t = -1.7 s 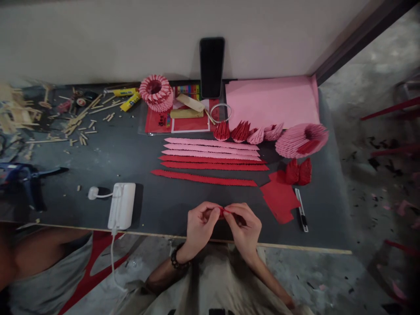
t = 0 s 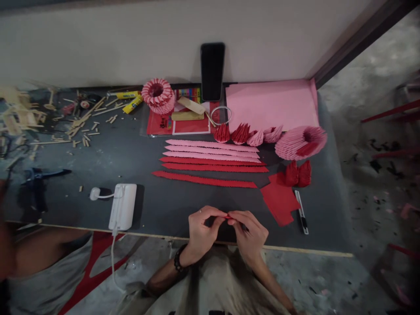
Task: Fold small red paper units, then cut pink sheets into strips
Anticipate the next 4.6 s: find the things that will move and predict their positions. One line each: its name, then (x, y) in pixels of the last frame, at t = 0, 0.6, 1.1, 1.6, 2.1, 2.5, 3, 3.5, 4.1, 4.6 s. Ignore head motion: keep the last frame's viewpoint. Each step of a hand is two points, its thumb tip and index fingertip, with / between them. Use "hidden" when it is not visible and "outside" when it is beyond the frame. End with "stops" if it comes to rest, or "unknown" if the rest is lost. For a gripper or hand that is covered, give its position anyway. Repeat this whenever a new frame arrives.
small folded red paper unit: (227, 217) (231, 218) (254, 213) (241, 213) (242, 211) (241, 212) (242, 211) (240, 208) (241, 209) hidden
long chain of nested red paper units: (205, 180) (205, 180) (198, 183) (191, 190) (191, 188) (191, 189) (191, 190) (190, 188) (190, 193) (201, 192)
left hand: (224, 215)/(227, 216) (225, 214)/(229, 218) (237, 198)/(242, 192) (228, 209)/(236, 208) (230, 207)/(237, 206) (230, 209)/(239, 207) (231, 209)/(238, 210) (233, 208)/(238, 207) (232, 214)/(243, 205) (223, 206)/(229, 192)
right hand: (233, 217)/(229, 217) (237, 218)/(228, 211) (252, 212)/(253, 211) (244, 213)/(241, 212) (245, 212)/(242, 210) (245, 211)/(242, 209) (245, 211)/(241, 209) (244, 209)/(242, 206) (242, 209)/(246, 207) (258, 204)/(260, 199)

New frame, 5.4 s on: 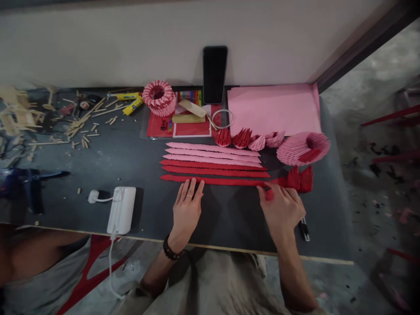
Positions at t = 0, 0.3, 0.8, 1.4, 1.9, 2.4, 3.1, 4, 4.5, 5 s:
small red paper piece: hidden hidden hidden hidden (275, 201) (276, 205) (221, 215) (224, 215) stops
left hand: (200, 196)/(205, 180) (196, 187)/(195, 168) (193, 173)/(197, 154) (196, 167)/(198, 148) (196, 170)/(197, 150) (231, 236)/(242, 216) (217, 219)/(220, 219) (217, 216)/(217, 215) (218, 213)/(217, 208) (217, 212)/(217, 210)
right hand: (262, 187)/(266, 184) (264, 184)/(271, 176) (255, 183)/(261, 166) (252, 185)/(253, 165) (275, 200)/(279, 187) (282, 217)/(286, 203) (239, 224)/(233, 217) (234, 215)/(242, 206) (236, 213)/(243, 203) (236, 212)/(245, 199)

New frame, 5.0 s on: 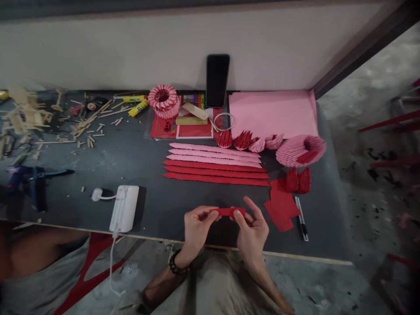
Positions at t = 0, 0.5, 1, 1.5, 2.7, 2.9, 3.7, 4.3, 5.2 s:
left hand: (219, 210)/(218, 209) (220, 216)/(220, 219) (214, 215)/(214, 216) (217, 218)/(218, 223) (219, 213)/(213, 202) (220, 213)/(221, 212) (221, 211)/(213, 219) (220, 212)/(219, 219) (226, 218)/(225, 224)
right hand: (237, 210)/(246, 199) (221, 216)/(237, 198) (223, 216)/(223, 221) (221, 219)/(220, 226) (222, 218)/(222, 224) (222, 218)/(219, 220) (222, 220)/(218, 219) (225, 222)/(226, 216) (228, 214)/(230, 214)

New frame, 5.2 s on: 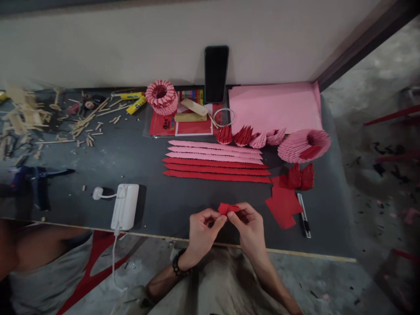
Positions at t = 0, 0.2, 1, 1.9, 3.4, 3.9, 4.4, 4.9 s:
small red paper piece: (228, 209) (228, 209) (226, 220) (220, 211) (220, 216) (223, 210) (221, 212) (219, 214)
left hand: (226, 216)/(226, 221) (223, 215)/(223, 220) (220, 219)/(227, 216) (221, 212)/(220, 212) (220, 213)/(223, 215) (226, 215)/(227, 214) (224, 213)/(224, 217) (226, 218)/(224, 217)
right hand: (228, 211)/(230, 212) (228, 210)/(232, 210) (232, 218)/(230, 222) (226, 216)/(225, 217) (226, 217)/(225, 218) (232, 214)/(230, 212) (233, 221)/(225, 221) (228, 219)/(227, 219)

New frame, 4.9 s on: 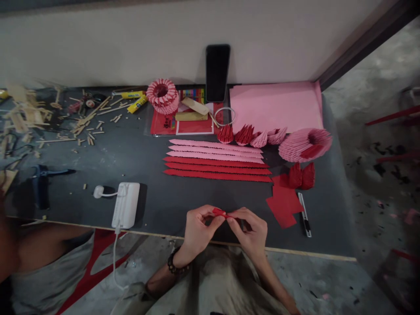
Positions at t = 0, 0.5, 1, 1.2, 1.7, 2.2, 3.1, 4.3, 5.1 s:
small red paper piece: (220, 213) (223, 213) (223, 213) (224, 215) (227, 212) (227, 213) (222, 213) (224, 216) (189, 183)
left hand: (227, 216)/(225, 216) (222, 210)/(225, 211) (226, 213)/(226, 213) (226, 214)/(226, 214) (224, 213)/(228, 208) (221, 211)/(224, 211) (226, 216)/(224, 214) (218, 215)/(227, 208) (191, 190)/(187, 180)
right hand: (229, 217)/(228, 217) (225, 218)/(225, 221) (231, 223)/(224, 220) (232, 225)/(224, 221) (232, 213)/(229, 213) (227, 212)/(227, 207) (231, 220)/(225, 215) (229, 212)/(226, 216) (279, 209)/(283, 199)

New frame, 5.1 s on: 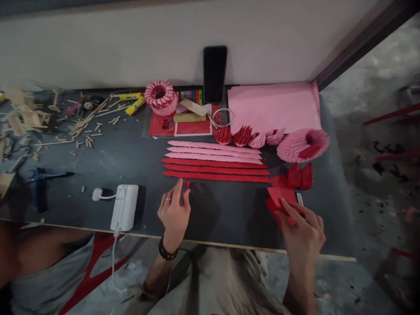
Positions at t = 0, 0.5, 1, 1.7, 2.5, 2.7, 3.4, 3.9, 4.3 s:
small red paper piece: (281, 203) (227, 214) (223, 212) (223, 214) (230, 213) (228, 213) (233, 216) (231, 215) (226, 216)
left hand: (190, 192)/(185, 182) (216, 216)/(221, 215) (220, 217)/(214, 221) (222, 214)/(219, 204) (223, 215)/(228, 221) (221, 214)/(226, 222) (225, 221)/(228, 226) (225, 218)/(227, 223) (219, 228)/(220, 204)
right hand: (278, 210)/(281, 199) (233, 233)/(236, 210) unknown

